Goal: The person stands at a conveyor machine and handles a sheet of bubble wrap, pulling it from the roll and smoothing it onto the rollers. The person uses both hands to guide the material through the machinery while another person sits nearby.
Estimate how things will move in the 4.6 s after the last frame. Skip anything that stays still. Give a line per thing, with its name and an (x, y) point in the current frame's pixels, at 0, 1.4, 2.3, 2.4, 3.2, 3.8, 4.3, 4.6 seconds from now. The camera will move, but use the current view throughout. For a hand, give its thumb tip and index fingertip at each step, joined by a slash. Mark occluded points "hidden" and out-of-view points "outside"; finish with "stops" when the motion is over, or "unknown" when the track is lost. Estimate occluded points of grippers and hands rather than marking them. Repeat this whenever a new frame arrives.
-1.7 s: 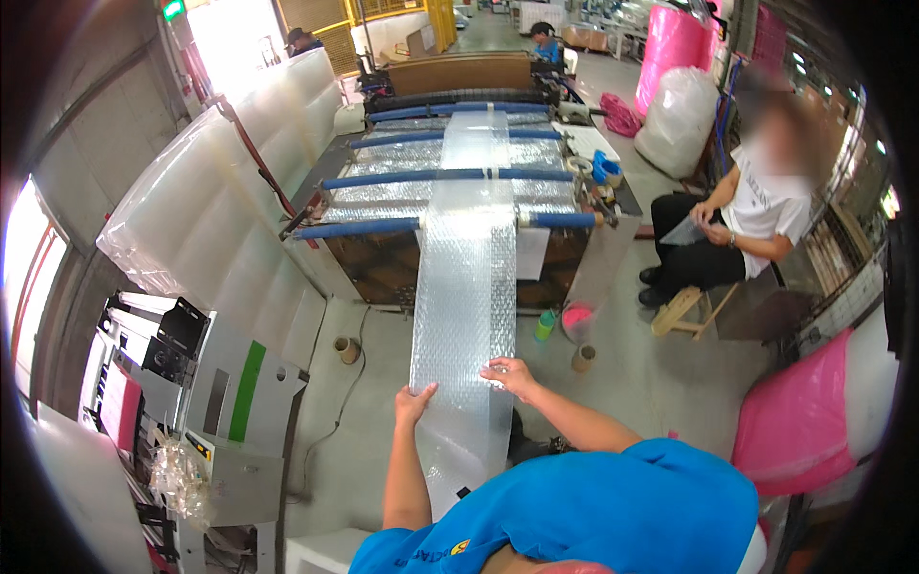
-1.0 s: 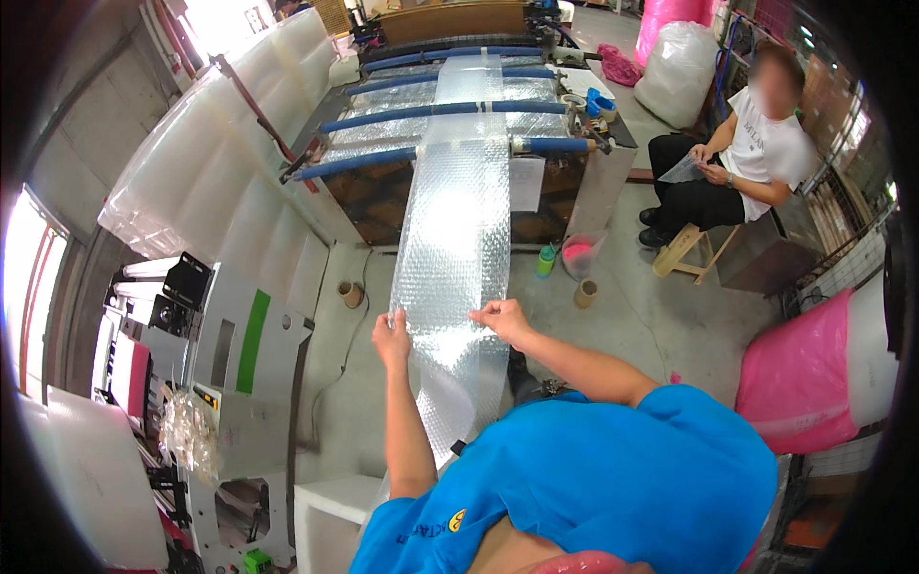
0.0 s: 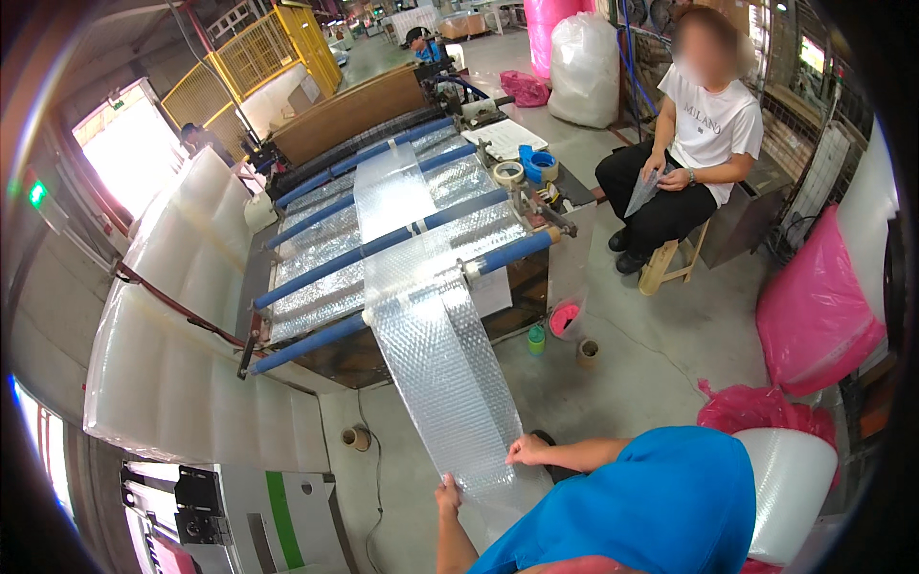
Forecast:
long clear bubble wrap sheet: (438, 359) (437, 368) (447, 390) (442, 391) (444, 365) (437, 347) (450, 378) (446, 395)
left hand: (450, 472)/(455, 482) (456, 468)/(443, 466) (450, 486)/(433, 487) (446, 490)/(434, 492) (431, 452)/(432, 459) (421, 413)/(425, 425) (459, 483)/(441, 491) (441, 499)/(434, 506)
right hand: (507, 462)/(512, 458) (483, 457)/(485, 445) (489, 449)/(498, 442) (490, 450)/(498, 443) (479, 400)/(488, 397) (467, 357)/(472, 353) (503, 458)/(509, 455) (499, 461)/(505, 458)

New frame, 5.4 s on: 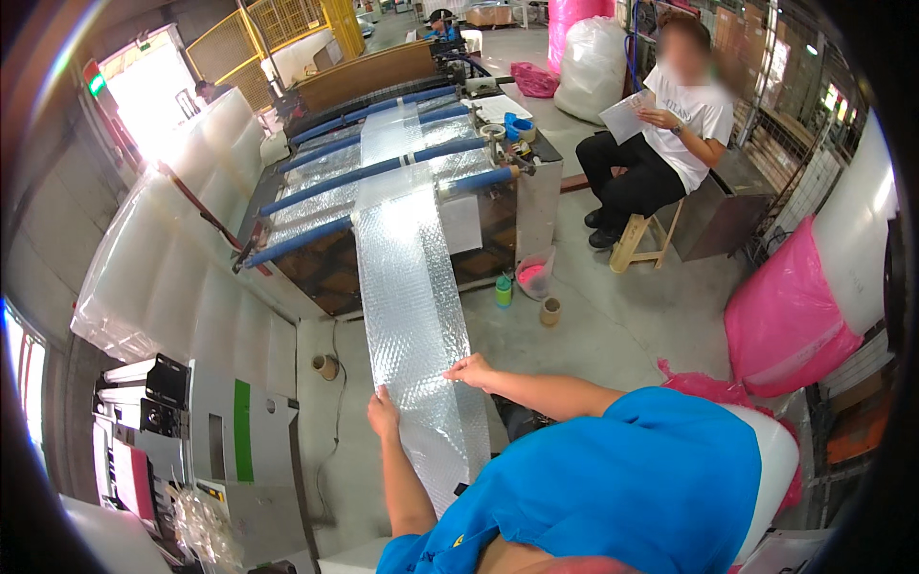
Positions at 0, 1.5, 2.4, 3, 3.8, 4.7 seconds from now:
long clear bubble wrap sheet: (411, 294) (407, 257) (411, 281) (415, 285) (408, 279) (413, 275)
left hand: (383, 386)/(384, 398) (382, 310)/(388, 324) (410, 376)/(391, 378) (400, 401)/(388, 406) (396, 373)/(391, 383) (409, 372)/(394, 378)
right hand: (445, 374)/(451, 375) (430, 284)/(438, 288) (437, 346)/(451, 348) (447, 370)/(455, 367) (437, 317)/(445, 319) (448, 352)/(453, 355)

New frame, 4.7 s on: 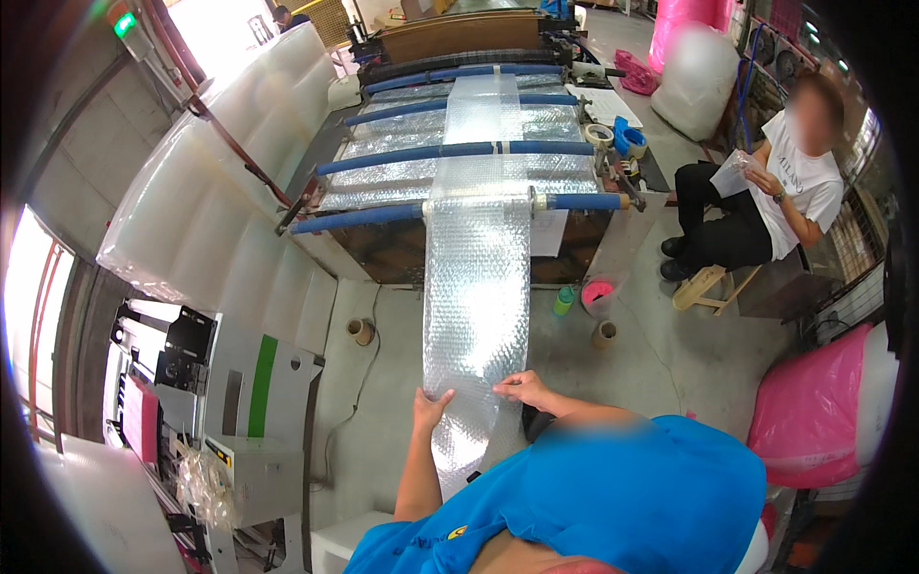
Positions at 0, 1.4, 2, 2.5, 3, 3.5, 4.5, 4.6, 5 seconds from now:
long clear bubble wrap sheet: (478, 287) (471, 310) (473, 271) (479, 255) (473, 294) (465, 327) (484, 302) (483, 293) (488, 269)
left hand: (450, 391)/(432, 390) (415, 389)/(422, 401) (423, 334)/(428, 350) (452, 313)/(441, 318) (444, 405)/(430, 410) (416, 406)/(417, 415) (432, 413)/(433, 418) (435, 406)/(435, 412) (441, 347)/(439, 356)
right hand: (497, 385)/(500, 386) (487, 406)/(493, 406) (495, 347)/(499, 349) (505, 298)/(508, 301) (516, 382)/(514, 385) (498, 407)/(501, 406) (503, 413)/(511, 412) (504, 408)/(510, 407) (508, 345)/(512, 347)

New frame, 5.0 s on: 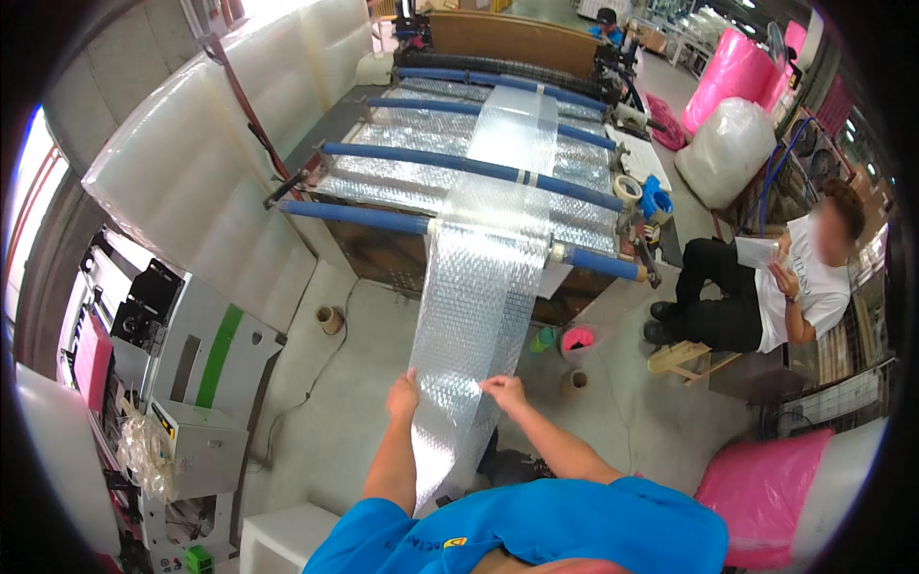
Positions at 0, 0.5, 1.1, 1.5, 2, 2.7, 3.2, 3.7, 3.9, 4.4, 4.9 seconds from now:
long clear bubble wrap sheet: (478, 301) (475, 294) (460, 329) (449, 361) (456, 350) (466, 325) (474, 292) (472, 292) (465, 317) (449, 364) (462, 354)
left hand: (411, 371)/(407, 378) (425, 351)/(419, 353) (409, 424)/(393, 422) (383, 436)/(372, 432) (378, 432)/(371, 433) (401, 418)/(389, 420) (420, 338)/(409, 341) (429, 377)/(410, 377) (418, 419)/(398, 413) (376, 425)/(374, 428) (390, 426)/(390, 430)
right hand: (481, 386)/(485, 388) (489, 350)/(492, 350) (458, 418)/(469, 417) (454, 434)/(462, 436) (446, 446)/(453, 447) (462, 431)/(470, 435) (483, 351)/(490, 354) (476, 381)/(481, 380) (461, 435)/(468, 432) (451, 456)/(459, 457) (466, 451)/(473, 453)

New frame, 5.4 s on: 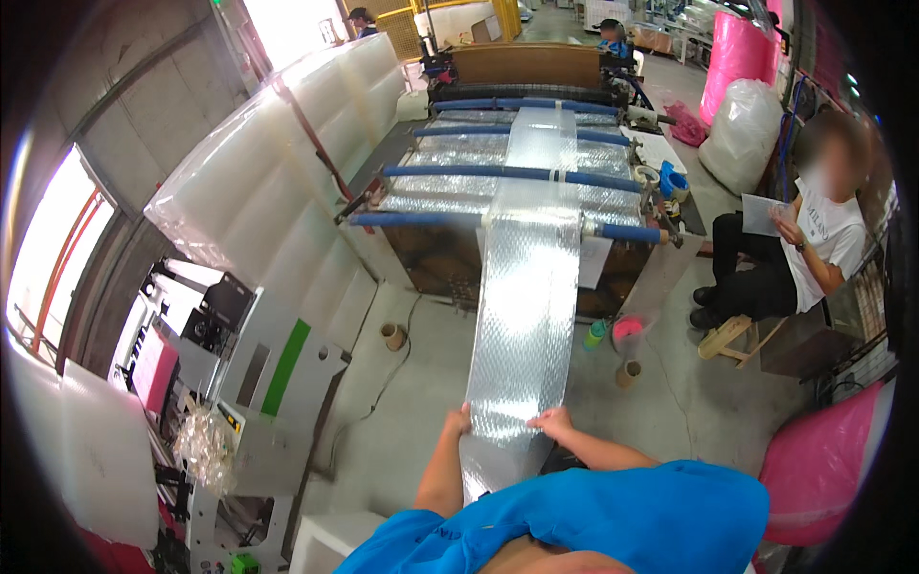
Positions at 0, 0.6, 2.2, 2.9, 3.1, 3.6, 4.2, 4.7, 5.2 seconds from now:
long clear bubble wrap sheet: (524, 301) (528, 281) (507, 321) (521, 300) (526, 298) (526, 278) (518, 288) (511, 315) (522, 299)
left hand: (466, 404)/(463, 417) (478, 339)/(475, 355) (460, 397)/(453, 394) (477, 405)/(463, 412) (479, 410)/(461, 415) (487, 337)/(471, 339) (481, 363)/(470, 369) (451, 372)/(449, 378) (458, 377)/(457, 386)
right hand: (528, 424)/(540, 426) (538, 354)/(546, 358) (514, 394)/(522, 391) (523, 407)/(529, 409) (525, 414)/(531, 415) (538, 337)/(544, 338) (524, 379)/(530, 378) (523, 384)/(527, 377) (530, 385)/(534, 385)

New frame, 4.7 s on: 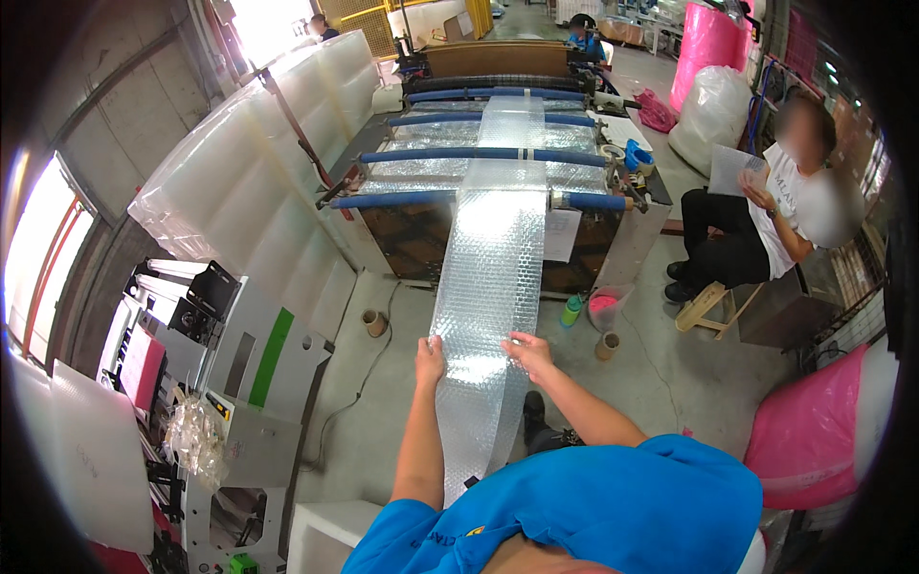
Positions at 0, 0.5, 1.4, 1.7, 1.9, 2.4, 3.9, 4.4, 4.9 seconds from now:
long clear bubble wrap sheet: (488, 280) (498, 266) (499, 259) (500, 251) (501, 240) (501, 246) (496, 291) (502, 285) (504, 247)
left hand: (434, 338)/(432, 346) (441, 344)/(440, 354) (455, 358)/(451, 368) (459, 312)/(456, 322) (460, 281)/(458, 291) (476, 313)/(458, 324) (454, 369)/(441, 370) (465, 371)/(455, 380) (472, 296)/(458, 308)
right hand: (504, 344)/(507, 339) (511, 347)/(514, 348) (513, 359)/(518, 362) (518, 314)/(520, 316) (520, 282)/(522, 284) (515, 295)/(518, 294) (507, 377)/(512, 381) (515, 379)/(520, 382) (521, 300)/(527, 303)

